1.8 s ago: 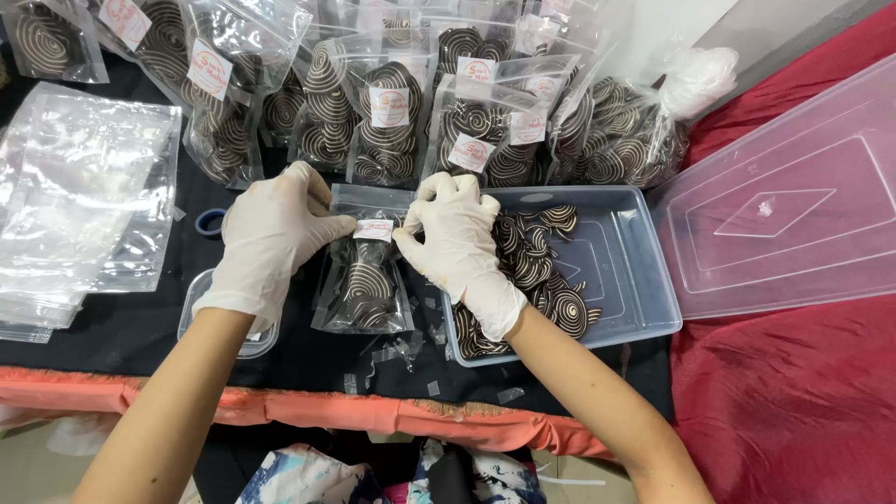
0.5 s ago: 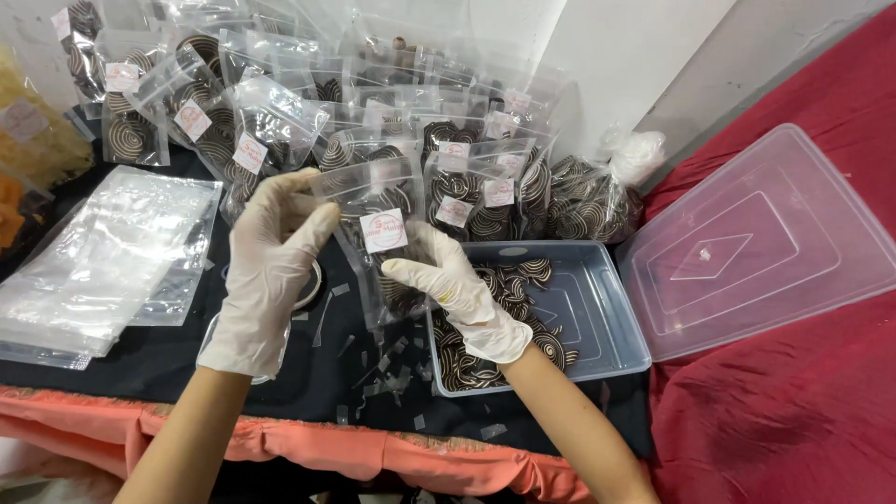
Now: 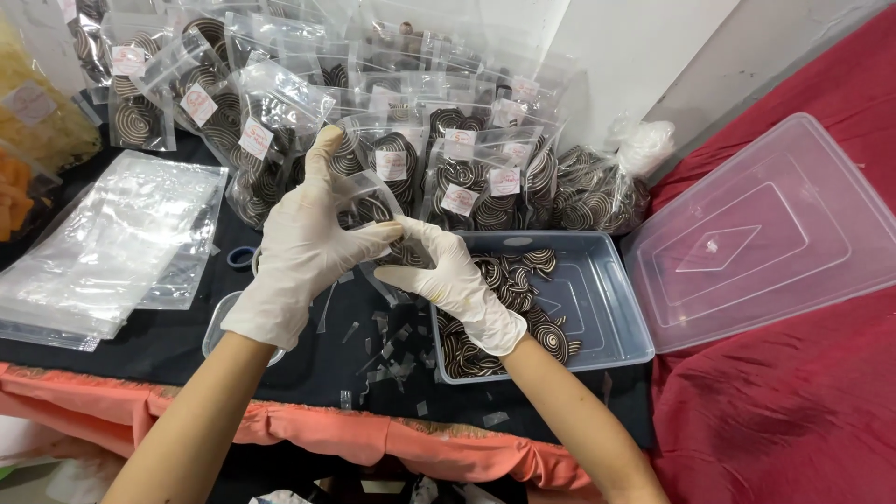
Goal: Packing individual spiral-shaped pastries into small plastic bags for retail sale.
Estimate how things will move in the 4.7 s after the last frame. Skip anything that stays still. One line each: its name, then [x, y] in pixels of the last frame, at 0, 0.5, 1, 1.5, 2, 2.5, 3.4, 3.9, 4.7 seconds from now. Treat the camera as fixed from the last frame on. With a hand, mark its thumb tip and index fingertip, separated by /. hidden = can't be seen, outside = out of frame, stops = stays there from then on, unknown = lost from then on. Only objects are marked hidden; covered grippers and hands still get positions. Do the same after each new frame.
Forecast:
labelled clear bag of spiral pastries: [381, 231] [392, 209] [415, 132] [522, 175] [528, 193] [515, 194] [508, 202] [509, 200] [520, 194]
blue plastic tub of pastries: [542, 304] [542, 304] [542, 304] [542, 304] [542, 304] [542, 304] [535, 321] stops
left hand: [402, 230]/[335, 130] [399, 229]/[381, 173] [440, 142]/[407, 133] [528, 188]/[493, 176] [526, 232]/[499, 139] [482, 224]/[502, 176] [463, 256]/[464, 223] [463, 257]/[470, 213] [439, 259]/[454, 216]
right hand: [380, 276]/[388, 216] [389, 249]/[398, 203] [507, 193]/[494, 195] [521, 243]/[515, 237] [524, 247]/[526, 234] [526, 198]/[521, 222] [526, 205]/[557, 169] [542, 198]/[546, 191] [503, 213]/[561, 162]

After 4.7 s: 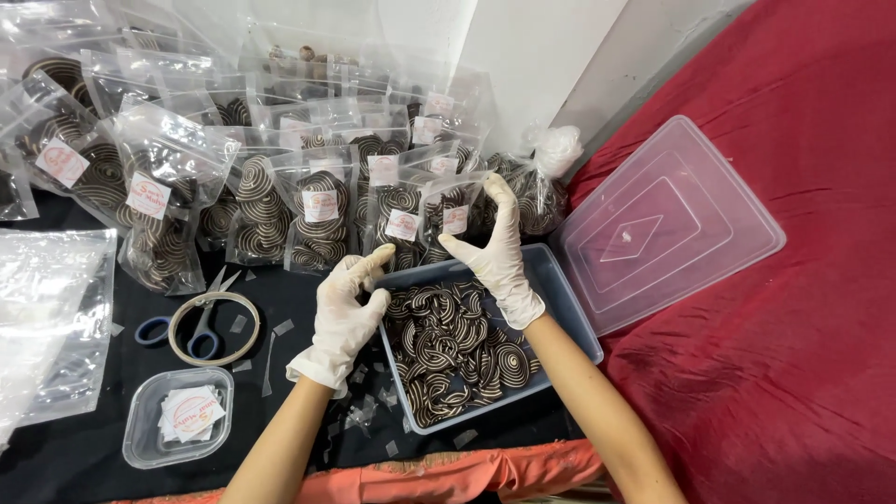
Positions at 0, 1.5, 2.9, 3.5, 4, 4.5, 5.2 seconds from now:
blue plastic tub of pastries: [484, 336] [457, 333] stops
empty clear zip bag: [56, 322] [56, 322] [317, 285] [372, 279] [371, 279] [371, 286] outside
left hand: [382, 293]/[390, 248] [362, 298]/[349, 264] [356, 304]/[298, 214] [390, 315]/[353, 213] [394, 310]/[363, 213] [289, 294]/[270, 253] outside
right hand: [439, 237]/[486, 183] [412, 336]/[400, 306] [422, 289]/[429, 290] [466, 268]/[461, 232] [438, 281]/[440, 254] [456, 248]/[456, 245] [409, 312]/[396, 289]

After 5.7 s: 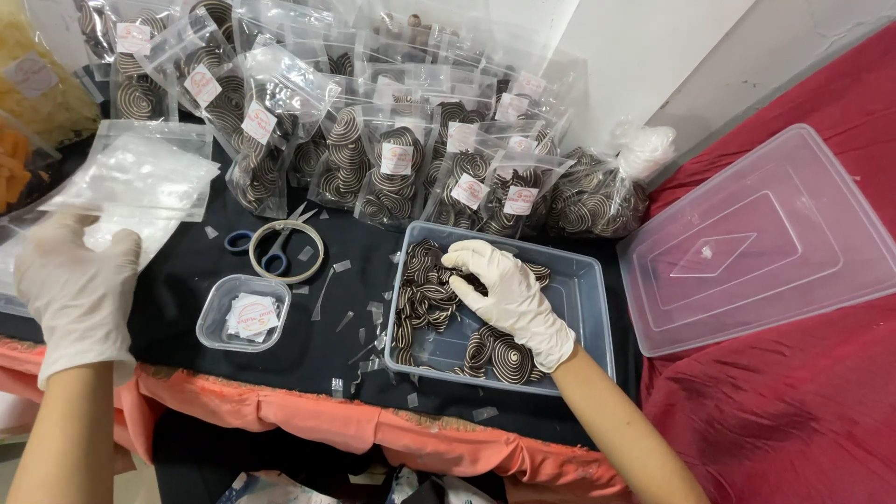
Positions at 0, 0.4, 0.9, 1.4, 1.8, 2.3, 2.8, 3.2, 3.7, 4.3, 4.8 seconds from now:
empty clear zip bag: [140, 182] [163, 213] stops
clear zip bag: hidden hidden [102, 148] [134, 153] [186, 160] [375, 198] [357, 176] [374, 205] [372, 246] [376, 274] [358, 259]
left hand: [123, 229]/[95, 211] [144, 255]/[140, 250] [59, 172]/[85, 165] [117, 171]/[111, 148] [122, 115]/[100, 103] [317, 141]/[296, 109] [354, 205]/[332, 188] [338, 213]/[232, 177] [458, 312]/[437, 194] [434, 254]/[424, 200] [419, 241]/[427, 202]
right hand: [453, 277]/[443, 261] [452, 281]/[443, 265] [449, 280]/[441, 264] [448, 281]/[439, 267] [448, 277]/[440, 265] [459, 240]/[459, 188] [425, 283]/[470, 179] [458, 236]/[458, 212] [431, 259]/[428, 226] [418, 255]/[417, 216] [412, 279]/[417, 236]

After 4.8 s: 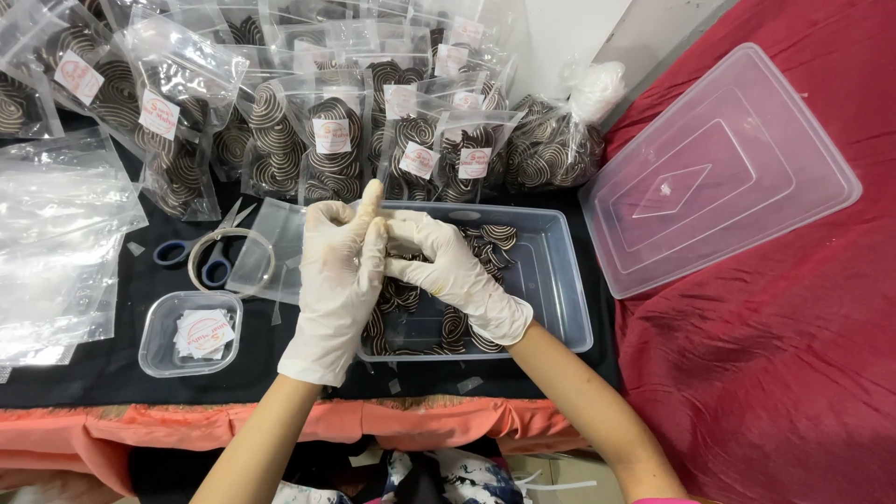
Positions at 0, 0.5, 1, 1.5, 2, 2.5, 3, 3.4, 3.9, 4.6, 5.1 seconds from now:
clear zip bag: [308, 255] [317, 252] [319, 251] [316, 251] [313, 250] [310, 245] [318, 236] [317, 228] [308, 225] [283, 253] [271, 260]
small clear container of labels: [190, 333] [190, 333] [190, 333] [190, 333] [190, 333] [190, 333] [190, 333] [190, 333] [190, 333] [190, 333] [180, 380]
left hand: [372, 225]/[373, 181] [386, 237]/[369, 216] [393, 237]/[386, 229] [390, 236]/[382, 230] [390, 237]/[375, 230] [386, 236]/[372, 231] [388, 237]/[377, 230] [391, 243]/[381, 231] [384, 240]/[377, 237] [370, 239]/[353, 249] [367, 227]/[356, 240]
right hand: [371, 266]/[369, 219] [370, 266]/[375, 214] [373, 264]/[379, 213] [377, 264]/[385, 221] [374, 244]/[377, 226] [377, 253]/[380, 235] [377, 262]/[381, 232] [382, 263]/[386, 231] [378, 248]/[377, 239] [366, 246]/[377, 245] [379, 225]/[365, 223]

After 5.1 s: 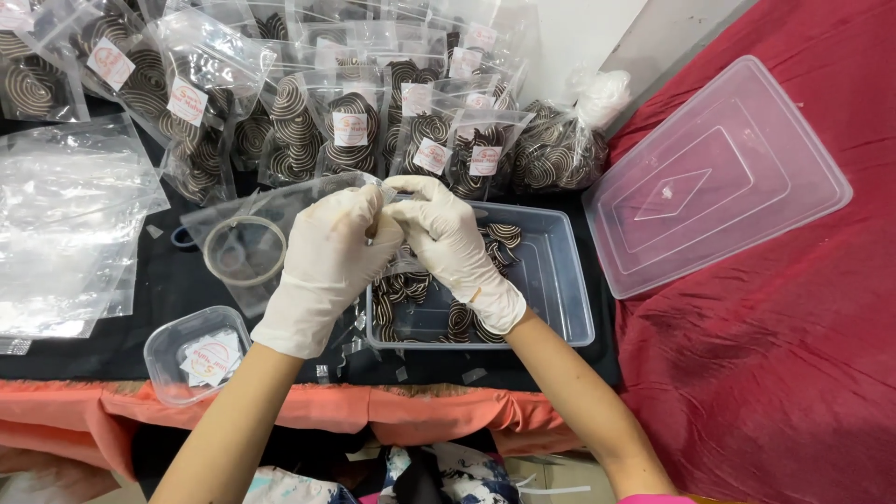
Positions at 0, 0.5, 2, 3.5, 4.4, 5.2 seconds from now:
clear zip bag: [291, 241] [352, 192] [288, 210] [312, 196] [304, 205] [301, 209]
small clear container of labels: [197, 356] hidden [145, 309] stops
large round spiral pastry: [490, 329] [490, 329] [490, 329] [490, 329] [490, 329] [483, 248]
left hand: [383, 214]/[373, 226] [324, 356]/[281, 225] [338, 244]/[348, 182] [341, 230]/[348, 147] [325, 232]/[325, 164] [325, 239]/[323, 170]
right hand: [395, 213]/[382, 210] [421, 204]/[404, 191] [456, 244]/[456, 219] [428, 238]/[421, 211] [438, 240]/[436, 206] [463, 274]/[455, 199]

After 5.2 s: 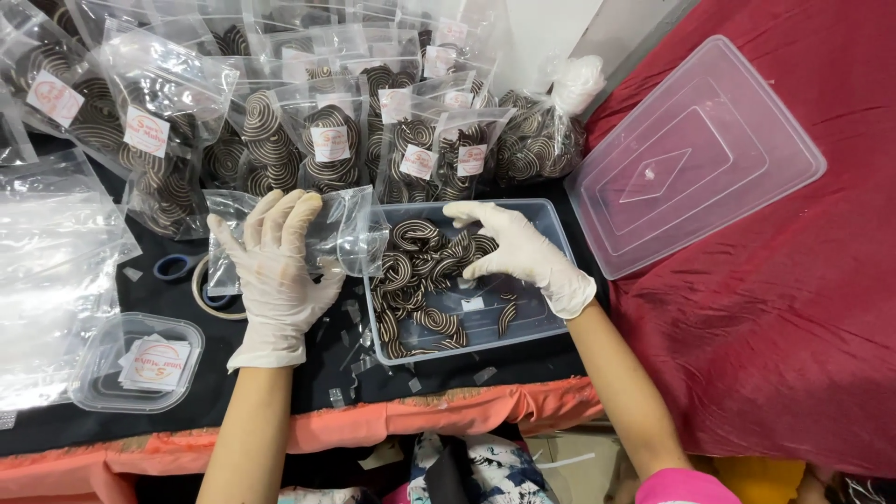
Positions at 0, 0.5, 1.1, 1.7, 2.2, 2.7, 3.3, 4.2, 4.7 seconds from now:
large round spiral pastry: [479, 249] [469, 235] [355, 234] [321, 244] [312, 249] [315, 248] [316, 246] [323, 253] [321, 255]
dark spiral pastry: hidden hidden hidden hidden hidden [442, 232] [441, 225] [399, 222] [349, 226]
left hand: [322, 264]/[315, 197] [322, 265]/[317, 201] [323, 263]/[316, 202] [333, 250]/[307, 198] [343, 249]/[309, 192] [344, 247]/[311, 194] [346, 245]/[311, 195] [353, 253]/[324, 201] [356, 253]/[315, 198]
right hand: [465, 281]/[449, 207] [461, 240]/[452, 215] [360, 226]/[363, 214] [380, 235]/[336, 247] [422, 288]/[395, 244] [428, 237]/[416, 217] [426, 239]/[417, 212] [380, 225]/[378, 199] [347, 245]/[342, 200]

